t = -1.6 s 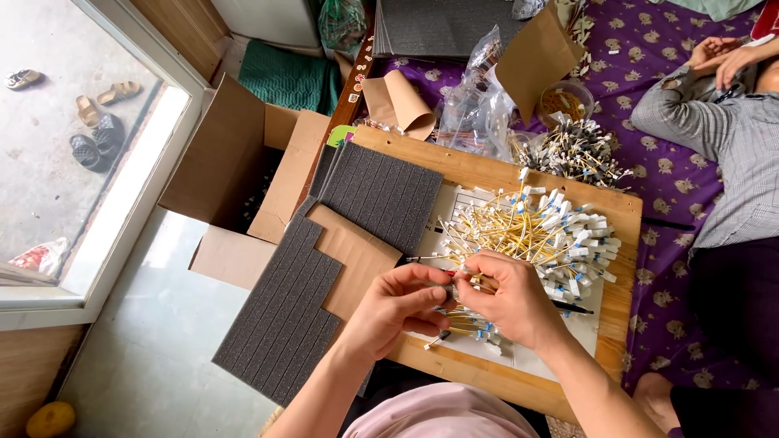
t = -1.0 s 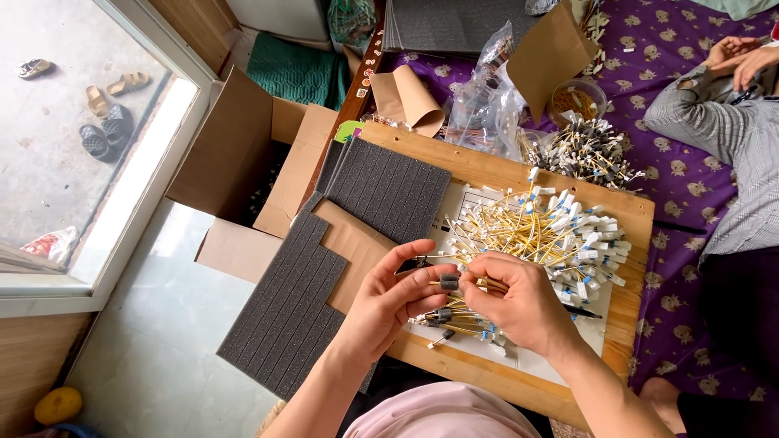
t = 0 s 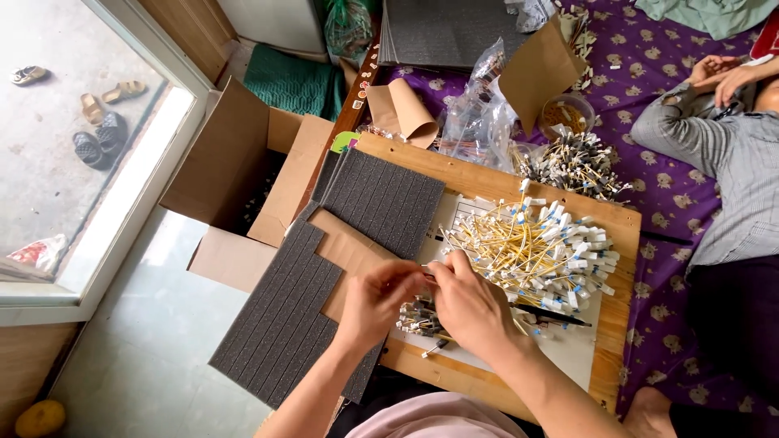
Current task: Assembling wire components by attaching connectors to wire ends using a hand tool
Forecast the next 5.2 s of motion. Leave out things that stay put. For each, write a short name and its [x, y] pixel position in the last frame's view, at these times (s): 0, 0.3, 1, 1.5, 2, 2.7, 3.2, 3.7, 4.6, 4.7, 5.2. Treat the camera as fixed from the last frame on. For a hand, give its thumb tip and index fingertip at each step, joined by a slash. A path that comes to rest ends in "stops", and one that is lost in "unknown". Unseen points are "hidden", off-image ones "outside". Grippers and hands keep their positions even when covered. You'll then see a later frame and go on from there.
yellow wire with white connectors: [433, 274] [433, 268] [435, 267] [435, 265] [437, 265] [439, 265] [452, 294] [456, 292] hidden hidden hidden
small gray foam strip: hidden hidden [307, 218] [372, 257] [431, 287] [436, 286] [442, 298] [440, 289] hidden hidden hidden
left hand: [423, 276]/[424, 269] [410, 264]/[405, 265] [304, 227]/[306, 212] [366, 261]/[362, 260] [426, 295]/[425, 293] [432, 288]/[448, 313] [438, 301]/[445, 288] [407, 274]/[424, 262] [431, 306]/[436, 290] [405, 293]/[412, 280] [331, 290]/[349, 259]
right hand: [446, 287]/[435, 272] [437, 279]/[433, 274] [438, 276]/[434, 275] [451, 287]/[439, 276] [446, 286]/[437, 279] [448, 281]/[452, 289] [459, 297]/[460, 304] [455, 299]/[455, 304] [519, 280]/[500, 260] [524, 268]/[516, 268] [518, 240]/[503, 220]

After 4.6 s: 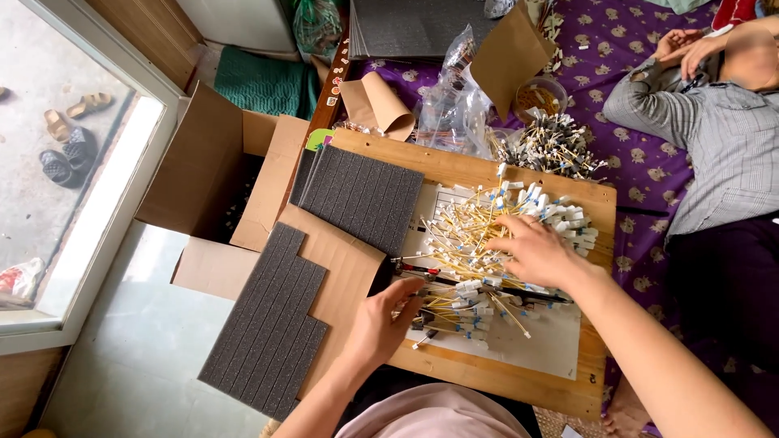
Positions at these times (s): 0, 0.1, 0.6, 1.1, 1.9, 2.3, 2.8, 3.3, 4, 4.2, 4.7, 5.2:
yellow wire with white connectors: hidden hidden [492, 208] [519, 186] [415, 260] [420, 259] [421, 259] [422, 263] [428, 285] [424, 292] [428, 291] [438, 300]
small gray foam strip: hidden hidden hidden [308, 264] [347, 265] [413, 285] [417, 281] [418, 277] [415, 288] [411, 293] [419, 290] hidden
yellow wire with white connectors: hidden hidden hidden hidden hidden hidden hidden hidden hidden hidden [463, 276] [481, 263]
left hand: [419, 301]/[423, 285] [392, 290]/[398, 276] [319, 293]/[334, 261] [321, 297]/[312, 283] [347, 280]/[335, 279] [407, 295]/[404, 292] [416, 288]/[412, 291] [395, 277]/[411, 300] [420, 298]/[410, 266] [420, 296]/[415, 284] [415, 311]/[399, 247] [420, 304]/[418, 292]
right hand: [505, 268]/[485, 250] [509, 256]/[501, 257] [498, 228]/[483, 210] [521, 185]/[513, 174] [417, 273]/[419, 269] [429, 281]/[427, 276] [432, 279]/[428, 278] [434, 271]/[432, 274] [432, 295]/[425, 297] [428, 295]/[422, 296] [433, 294]/[431, 297] [474, 254]/[456, 253]

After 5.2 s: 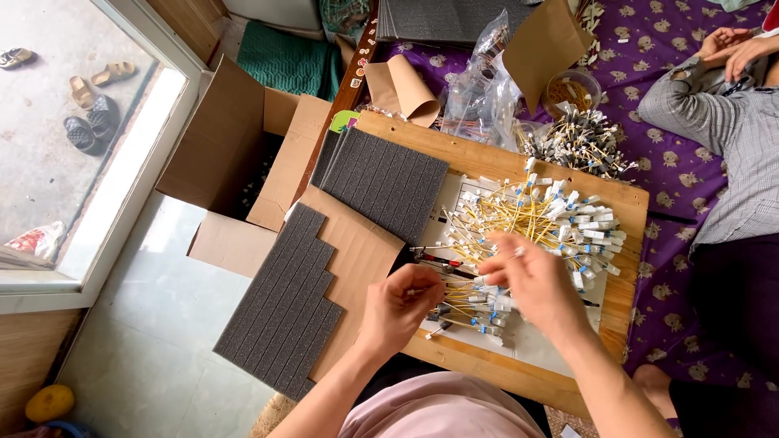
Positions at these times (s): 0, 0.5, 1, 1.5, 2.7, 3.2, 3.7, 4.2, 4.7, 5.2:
yellow wire with white connectors: [509, 255] [430, 247] [445, 249] [443, 248] [443, 248] [454, 264] [461, 283] [472, 286] [471, 291] hidden
small gray foam strip: hidden hidden [329, 241] [326, 247] [440, 267] [452, 276] [453, 285] [461, 284] hidden hidden
left hand: [442, 292]/[440, 279] [408, 241]/[409, 239] [317, 268]/[336, 247] [331, 266]/[322, 248] [444, 261]/[434, 268] [394, 254]/[442, 310] [457, 300]/[450, 253] [451, 296]/[448, 240] [449, 287]/[457, 286] [317, 300]/[338, 271]
right hand: [503, 245]/[483, 243] [434, 260]/[425, 243] [454, 266]/[448, 259] [455, 269]/[449, 263] [457, 274]/[442, 258] [469, 274]/[463, 278] [469, 289]/[464, 291] [477, 292]/[473, 307] [571, 242]/[556, 242] [576, 240]/[576, 236]

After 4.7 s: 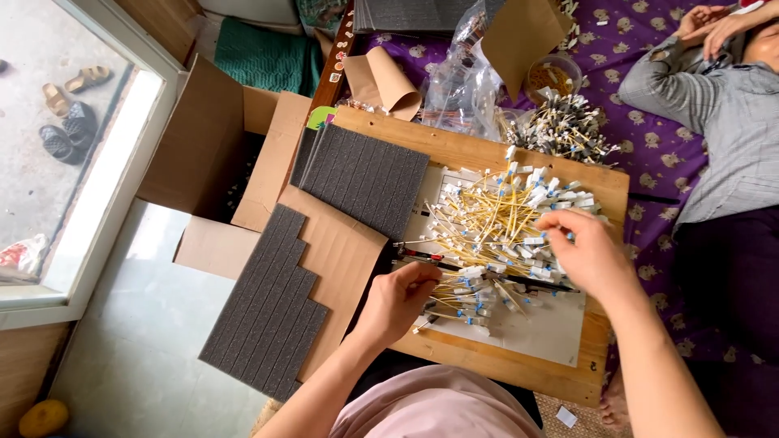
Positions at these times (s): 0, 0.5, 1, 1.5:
yellow wire with white connectors: hidden [560, 230] [413, 247] [420, 241]
small gray foam strip: hidden [311, 271] [296, 269] [392, 265]
left hand: [431, 283]/[439, 282] [300, 303]/[321, 272] [297, 302]/[298, 286] [382, 277]/[374, 256]
right hand: [551, 231]/[536, 232] [557, 228]/[557, 224] [412, 250]/[406, 248] [432, 262]/[428, 258]

